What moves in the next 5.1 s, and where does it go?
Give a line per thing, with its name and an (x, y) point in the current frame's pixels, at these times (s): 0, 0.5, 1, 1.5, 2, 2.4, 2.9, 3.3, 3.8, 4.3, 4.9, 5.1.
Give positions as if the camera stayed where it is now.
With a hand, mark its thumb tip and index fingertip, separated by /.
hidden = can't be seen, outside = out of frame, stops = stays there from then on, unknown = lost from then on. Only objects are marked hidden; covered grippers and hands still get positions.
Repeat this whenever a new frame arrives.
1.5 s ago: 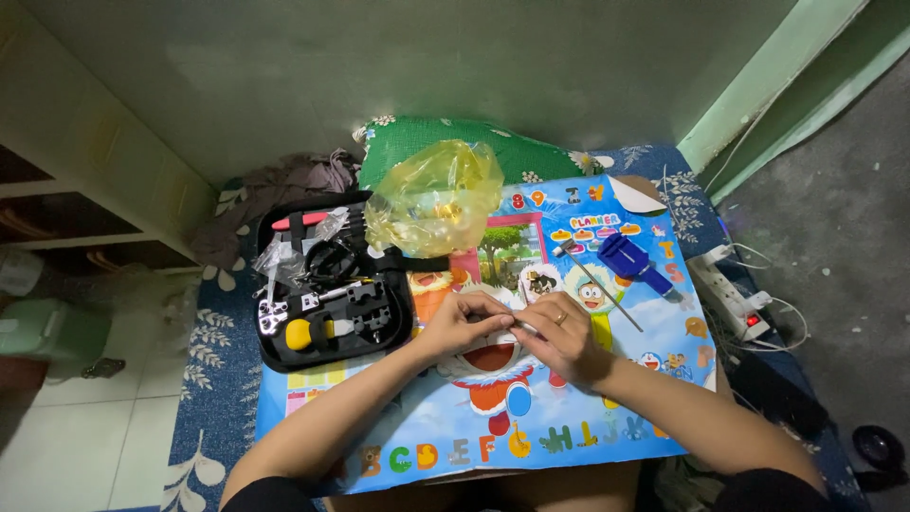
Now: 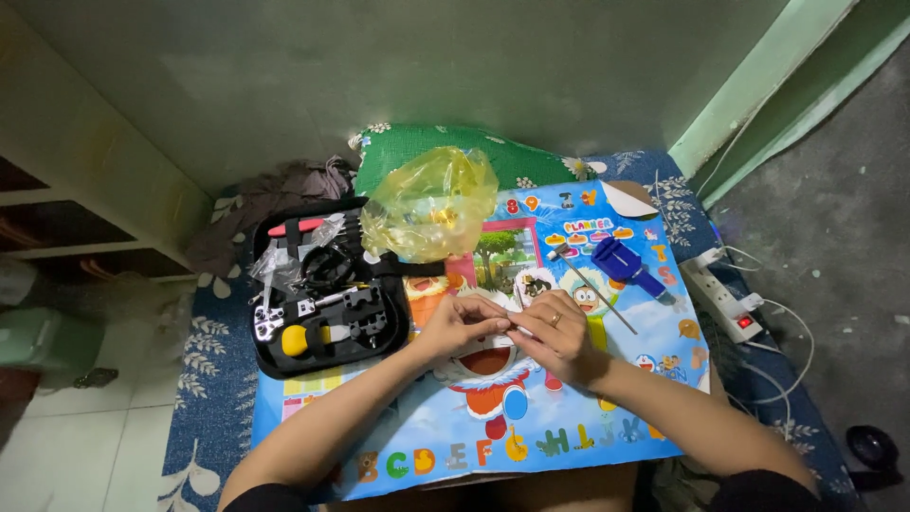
small metal hammer: (593, 290) (593, 290) (593, 290) (593, 290) (593, 290) (593, 290) (593, 290) (593, 290) (593, 290) (593, 289) (543, 369) (536, 374)
right hand: (507, 329)/(507, 320) (510, 326)/(506, 320) (509, 325)/(505, 320) (506, 330)/(504, 322) (505, 331)/(503, 323) (506, 330)/(504, 320) (506, 329)/(503, 321) (504, 330)/(501, 317) (595, 309)/(601, 302) (619, 308)/(612, 291) (568, 395)/(567, 377) (554, 397)/(554, 379)

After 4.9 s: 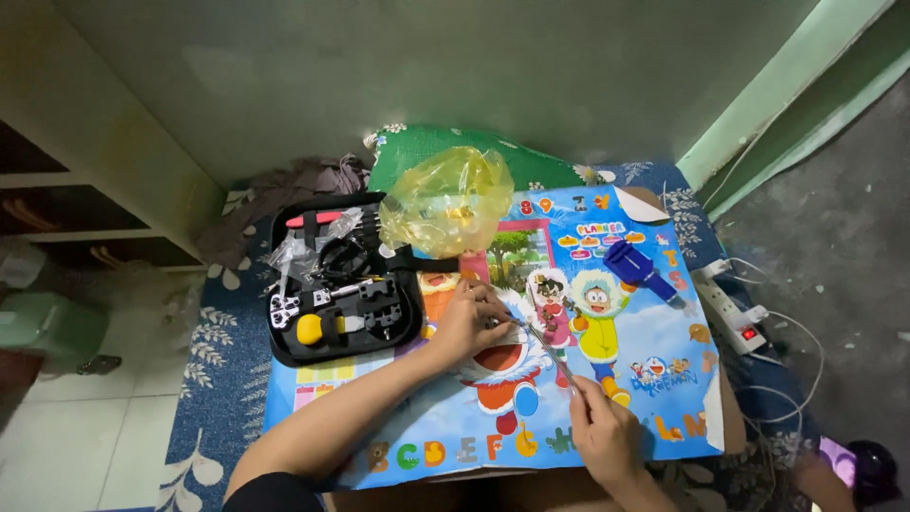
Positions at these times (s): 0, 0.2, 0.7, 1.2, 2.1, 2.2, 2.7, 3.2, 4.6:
small metal hammer: (557, 364) (551, 369) (548, 365) (545, 363) (548, 365) (549, 364) (549, 357) (545, 364) (621, 334)
right hand: (576, 396)/(575, 378) (561, 397)/(562, 379) (555, 390)/(558, 368) (549, 390)/(554, 374) (552, 392)/(556, 375) (554, 389)/(558, 374) (559, 391)/(562, 369) (552, 394)/(556, 376) (619, 342)/(623, 327)

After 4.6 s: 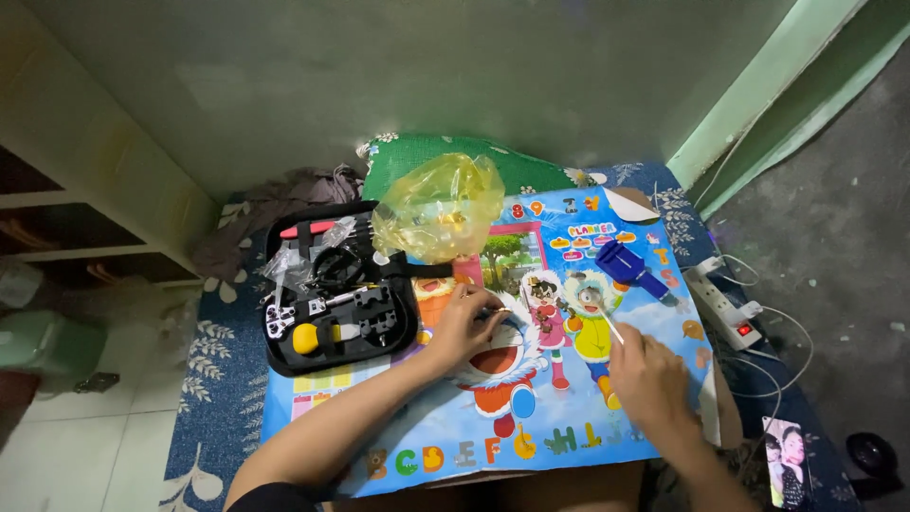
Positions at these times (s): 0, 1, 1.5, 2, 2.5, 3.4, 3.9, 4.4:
small metal hammer: (616, 331) (609, 306) (604, 289) stops
silver metal watch band: (499, 311) (498, 304) (498, 314) (503, 310) (505, 311) (507, 314) (512, 323) (518, 329)
left hand: (505, 316)/(499, 307) (506, 307)/(504, 299) (502, 318)/(492, 317) (507, 316)/(500, 311) (508, 316)/(505, 310) (511, 316)/(511, 307) (517, 318)/(517, 315) (522, 337)/(522, 328)
right hand: (617, 341)/(620, 326) (559, 304)/(558, 304) (548, 317)/(544, 307) (545, 324)/(538, 314) (542, 325)/(534, 317) (541, 316)/(532, 318) (540, 320)/(529, 320) (531, 334)/(520, 332)

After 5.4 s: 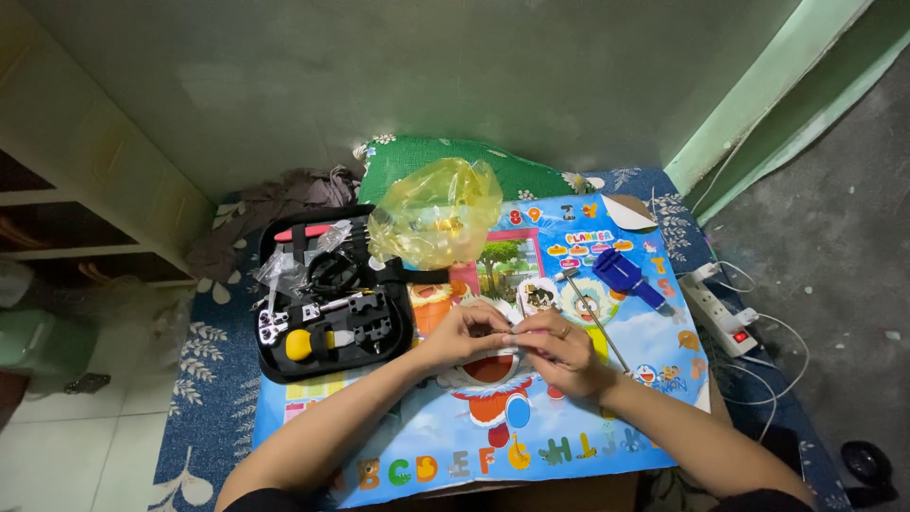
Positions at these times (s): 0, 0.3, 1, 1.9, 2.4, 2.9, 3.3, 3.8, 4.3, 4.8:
right hand: (520, 344)/(512, 345) (518, 346)/(510, 345) (514, 348)/(505, 344) (511, 345)/(506, 346) (511, 346)/(505, 347) (512, 347)/(503, 347) (512, 349)/(510, 343) (521, 350)/(527, 356) stops

